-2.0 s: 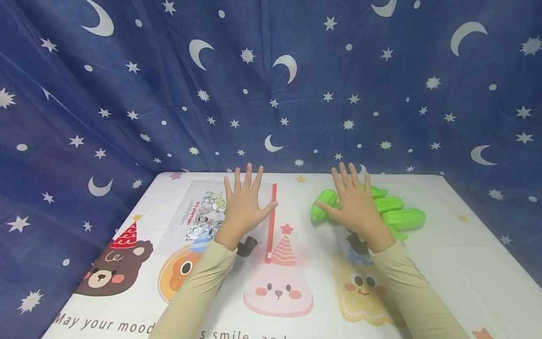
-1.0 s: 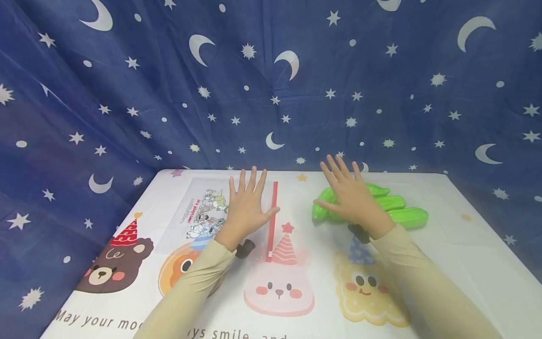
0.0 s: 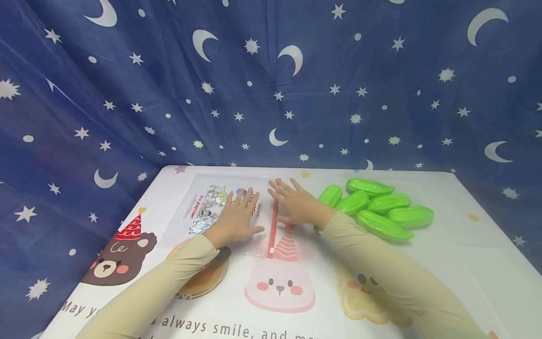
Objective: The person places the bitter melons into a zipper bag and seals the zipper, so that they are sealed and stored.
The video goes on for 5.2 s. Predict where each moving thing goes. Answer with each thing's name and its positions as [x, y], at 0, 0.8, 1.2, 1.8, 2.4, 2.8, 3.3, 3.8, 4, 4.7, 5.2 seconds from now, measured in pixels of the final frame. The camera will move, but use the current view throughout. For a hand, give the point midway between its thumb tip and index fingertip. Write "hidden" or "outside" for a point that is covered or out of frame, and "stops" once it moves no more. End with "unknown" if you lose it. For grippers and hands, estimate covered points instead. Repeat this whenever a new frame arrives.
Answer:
clear zipper bag with red zip: [227, 214] [225, 215] [223, 217] [223, 218] [225, 219] [226, 220] [230, 225] [233, 225] [229, 223] [226, 219] [226, 218]
right hand: [271, 204] [271, 210] [265, 212] [260, 207] [259, 198] [256, 201] [274, 186] [270, 180] [266, 183] [293, 178] [342, 202]

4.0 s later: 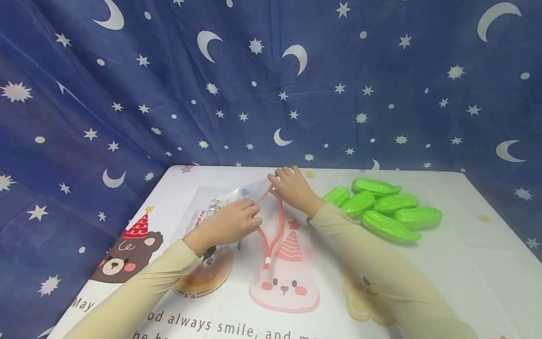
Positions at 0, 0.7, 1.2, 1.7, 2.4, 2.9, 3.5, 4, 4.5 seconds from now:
green bitter melon: [390, 226] [390, 226] [390, 226] [390, 226] [387, 227] [386, 226] [380, 223] [365, 207] [345, 194]
right hand: [271, 183] [297, 178] [347, 203] [372, 220] [382, 226] [384, 225] [382, 223] [369, 205] [346, 193]

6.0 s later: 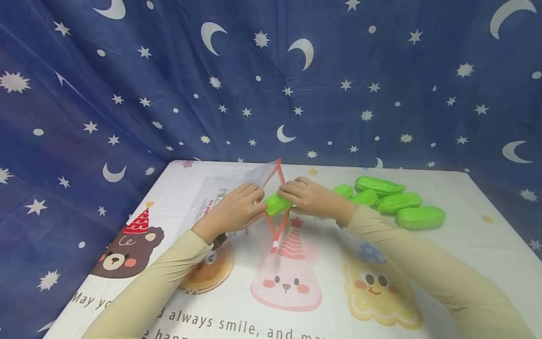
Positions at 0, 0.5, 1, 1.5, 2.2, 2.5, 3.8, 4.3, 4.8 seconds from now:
green bitter melon: [281, 202] [275, 203] [272, 203] [267, 210] stops
right hand: [283, 200] [284, 198] [283, 197] [295, 201] [338, 191] [360, 196] [364, 198] stops

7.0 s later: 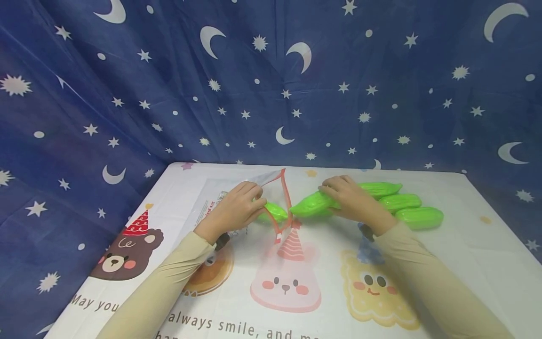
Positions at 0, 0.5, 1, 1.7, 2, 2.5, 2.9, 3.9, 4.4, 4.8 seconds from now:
green bitter melon: [314, 203] [302, 207] [283, 211] [272, 215] [269, 214] stops
right hand: [322, 200] [309, 202] [293, 206] [283, 208] [280, 205] [281, 205] [298, 198] [339, 194] stops

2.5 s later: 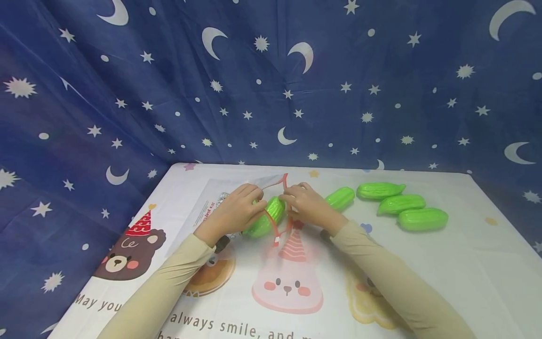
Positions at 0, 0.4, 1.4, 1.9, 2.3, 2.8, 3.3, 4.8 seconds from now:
green bitter melon: [338, 201] [338, 201] [338, 201] [337, 201] [337, 202] [336, 203] [334, 205] [294, 217]
right hand: [283, 205] [300, 199] [341, 195] [342, 195] [342, 195] [343, 197] [343, 199] [302, 214]

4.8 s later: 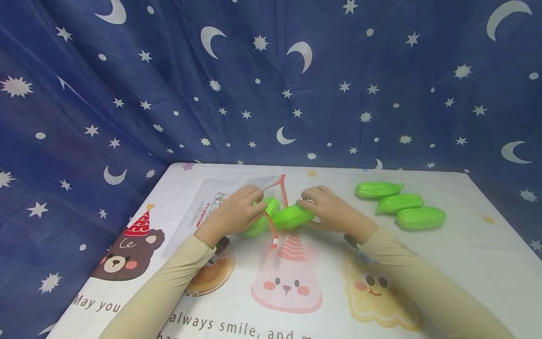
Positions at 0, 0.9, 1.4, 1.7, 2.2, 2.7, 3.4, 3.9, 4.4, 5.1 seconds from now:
green bitter melon: [293, 217] [275, 217] [268, 223] [263, 226] stops
right hand: [301, 213] [285, 213] [281, 218] [280, 215] [279, 212] [283, 212] [304, 199] [332, 199] [367, 201] [406, 212]

